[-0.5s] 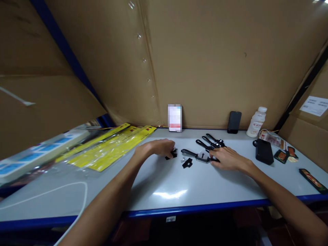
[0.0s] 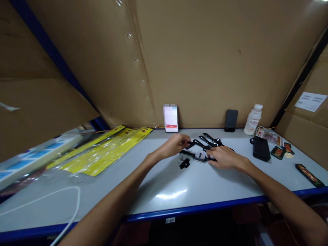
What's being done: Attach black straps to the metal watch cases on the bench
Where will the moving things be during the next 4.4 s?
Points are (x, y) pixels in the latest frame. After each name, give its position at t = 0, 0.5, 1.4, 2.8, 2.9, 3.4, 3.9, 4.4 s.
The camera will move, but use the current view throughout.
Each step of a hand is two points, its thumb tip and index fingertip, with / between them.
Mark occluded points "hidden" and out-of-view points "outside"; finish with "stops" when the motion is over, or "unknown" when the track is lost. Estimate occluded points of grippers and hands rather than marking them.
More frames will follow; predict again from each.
small black metal plate: (189, 146) (190, 145) hidden (199, 157) (200, 157) (202, 158) stops
left hand: (187, 144)/(188, 147) (194, 145)/(200, 146) (176, 134)/(181, 134) (197, 152)/(200, 152) (196, 153)/(199, 154) (197, 154)/(199, 158) (196, 155)/(203, 155) (199, 152)/(203, 156)
right hand: (211, 161)/(210, 159) (210, 161)/(209, 159) (211, 161)/(198, 157) (212, 163)/(213, 161) (212, 163)/(213, 161) (211, 162)/(212, 161) (211, 163)/(211, 161) (212, 162)/(209, 160)

